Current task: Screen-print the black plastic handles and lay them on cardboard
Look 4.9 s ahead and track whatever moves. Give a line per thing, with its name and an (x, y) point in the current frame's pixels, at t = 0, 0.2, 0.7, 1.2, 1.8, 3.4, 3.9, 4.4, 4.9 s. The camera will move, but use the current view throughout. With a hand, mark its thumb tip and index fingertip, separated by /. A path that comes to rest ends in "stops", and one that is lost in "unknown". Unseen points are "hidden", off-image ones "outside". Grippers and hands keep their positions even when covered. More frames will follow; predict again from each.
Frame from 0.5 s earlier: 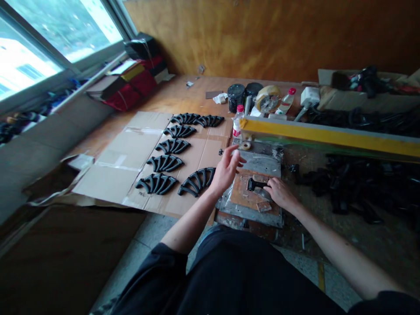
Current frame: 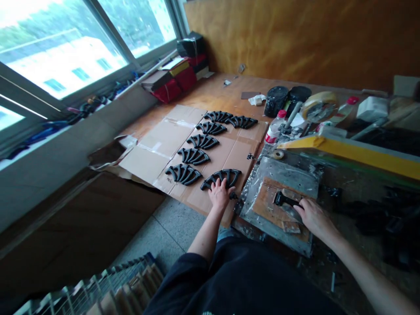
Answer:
fan-shaped bunch of black handles: (221, 179) (221, 179) (219, 163) (236, 135) stops
black plastic handle: (286, 200) (281, 200) (225, 179) stops
left hand: (233, 188)/(225, 180) (233, 187)/(226, 181) (228, 174)/(225, 169) (242, 141)/(239, 139) (237, 154)/(234, 147) (338, 199)/(332, 191) outside/(409, 198) outside/(417, 199) (408, 229)/(392, 219)
right hand: (296, 206)/(300, 211) (275, 197)/(276, 200) (229, 177)/(229, 176) (225, 189)/(229, 180) unknown

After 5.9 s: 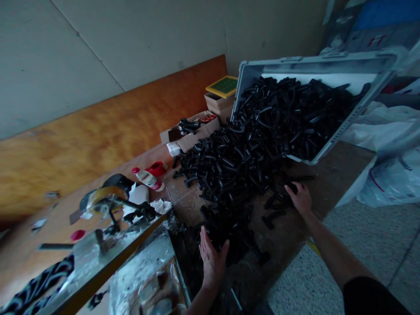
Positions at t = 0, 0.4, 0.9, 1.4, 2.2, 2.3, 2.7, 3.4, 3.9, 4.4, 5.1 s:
screen-printing frame with yellow edge: (108, 262) (108, 262) (108, 262) (108, 262) (42, 309) outside outside outside outside outside outside
ink-covered squeegee: (89, 250) (89, 250) (89, 250) (89, 250) (89, 250) (89, 250) (89, 250) outside (73, 260) stops
heap of black plastic handles: (233, 229) (235, 229) (226, 229) (198, 242) stops
black plastic handle: hidden hidden hidden (183, 265) (137, 313) outside hidden hidden hidden outside outside
left hand: (223, 241)/(204, 228) (221, 238)/(208, 225) (199, 240)/(194, 230) outside outside outside outside outside outside outside outside
right hand: (289, 186)/(293, 182) (256, 208)/(258, 202) (244, 207)/(237, 200) (179, 270)/(180, 264) outside outside (134, 270)/(130, 253) outside (131, 240)/(136, 227) outside (161, 274)/(165, 265)

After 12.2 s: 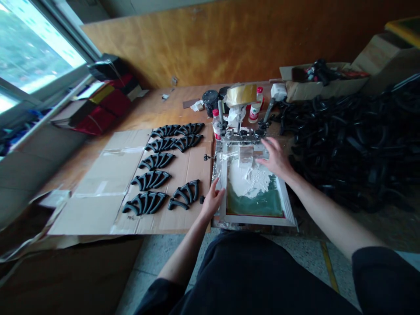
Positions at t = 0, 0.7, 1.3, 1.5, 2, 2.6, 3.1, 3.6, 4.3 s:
screen-printing frame with yellow edge: (255, 182) (253, 181) (278, 156) (292, 130) (289, 130) stops
ink-covered squeegee: (246, 157) (246, 187) (245, 121) stops
black plastic handle: (196, 188) (196, 188) (196, 188) (196, 188) (196, 188) (196, 188) (188, 187) (186, 163) (192, 152)
black plastic handle: (191, 191) (191, 191) (191, 191) (191, 191) (191, 191) (191, 191) (183, 190) (179, 165) (187, 153)
black plastic handle: (184, 194) (184, 194) (184, 194) (184, 194) (184, 194) (184, 194) (176, 192) (170, 165) (179, 151)
black plastic handle: (178, 203) (178, 203) (178, 203) (178, 203) (178, 203) (178, 203) (171, 199) (166, 169) (174, 152)
black plastic handle: hidden hidden (247, 182) (248, 181) (201, 198) (172, 209) (167, 210) (162, 175) (169, 157)
black plastic handle: hidden hidden hidden hidden (272, 178) (252, 180) (242, 184) (247, 182) (240, 185)
left hand: (225, 189)/(219, 179) (224, 189)/(221, 182) (207, 146)/(221, 148) (209, 140)/(222, 140) (199, 194)/(205, 199) (180, 206)/(179, 213) (198, 195)/(189, 194) (194, 179)/(188, 173) (192, 162)/(187, 157)
right hand: (263, 157)/(262, 145) (252, 188)/(246, 189) unknown

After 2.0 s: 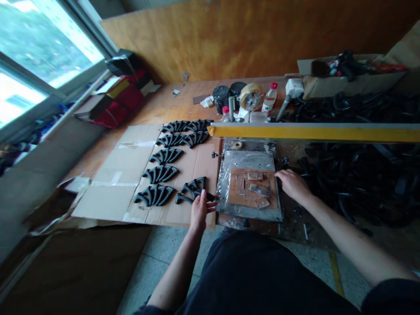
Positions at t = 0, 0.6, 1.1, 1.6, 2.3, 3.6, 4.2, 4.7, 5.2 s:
screen-printing frame with yellow edge: (308, 131) (308, 131) (308, 131) (308, 131) (308, 131) (262, 183) (268, 183) (295, 137) (295, 137)
ink-covered squeegee: (259, 117) (259, 117) (259, 117) (259, 117) (259, 117) (259, 186) (261, 122) stops
black plastic handle: (203, 183) (203, 183) (196, 184) (194, 161) (200, 150) (205, 153) stops
black plastic handle: (198, 186) (198, 186) (190, 186) (188, 162) (195, 150) (200, 154) stops
black plastic handle: (190, 190) (190, 190) (185, 188) (181, 162) (189, 148) (194, 155) stops
black plastic handle: (184, 198) (184, 198) (178, 194) (174, 165) (183, 149) (188, 156) stops
black plastic handle: (207, 196) (179, 204) (174, 204) (171, 171) (178, 153) (182, 158) stops
black plastic handle: (280, 179) (259, 180) (249, 184) (254, 182) (247, 184) hidden hidden (253, 178) (235, 179)
left hand: (205, 191)/(211, 197) (186, 201)/(185, 207) (204, 192)/(195, 190) (200, 175)/(195, 170) (200, 159)/(195, 153) (231, 186)/(228, 178) (222, 170)/(229, 169) (244, 174)/(249, 179) unknown
right hand: (278, 183)/(270, 183) (265, 179)/(261, 177) (235, 187)/(231, 187) (199, 191)/(207, 190) (227, 185)/(225, 172) (258, 190)/(255, 192) (280, 136)/(280, 128) (254, 184)/(256, 185) (313, 167)/(315, 161)

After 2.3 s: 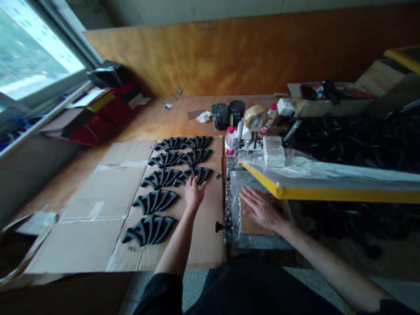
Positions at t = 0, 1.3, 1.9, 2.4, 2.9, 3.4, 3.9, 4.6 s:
screen-printing frame with yellow edge: (328, 178) (278, 208) (301, 219) (333, 173) (333, 173) (341, 171) (294, 216) (280, 209)
ink-covered squeegee: (274, 151) (284, 218) (277, 147) (277, 147) (277, 147) (277, 147) (277, 147) (283, 216)
black plastic handle: (196, 173) (204, 182) stops
black plastic handle: (188, 174) (198, 183) stops
black plastic handle: (182, 179) (191, 187) stops
black plastic handle: (262, 211) hidden hidden (275, 209) (260, 215) (235, 224) stops
black plastic handle: hidden hidden hidden hidden (321, 182) (274, 210) hidden hidden
left hand: (205, 182)/(199, 176) (246, 215)/(239, 204) (247, 205)/(248, 200) (269, 208)/(269, 209) unknown
right hand: (242, 214)/(238, 198) (279, 220)/(277, 223) (297, 162)/(295, 153) (271, 211)/(273, 212) (323, 187)/(324, 181) (274, 208)/(271, 204) (308, 185)/(305, 180) (281, 217)/(277, 220)

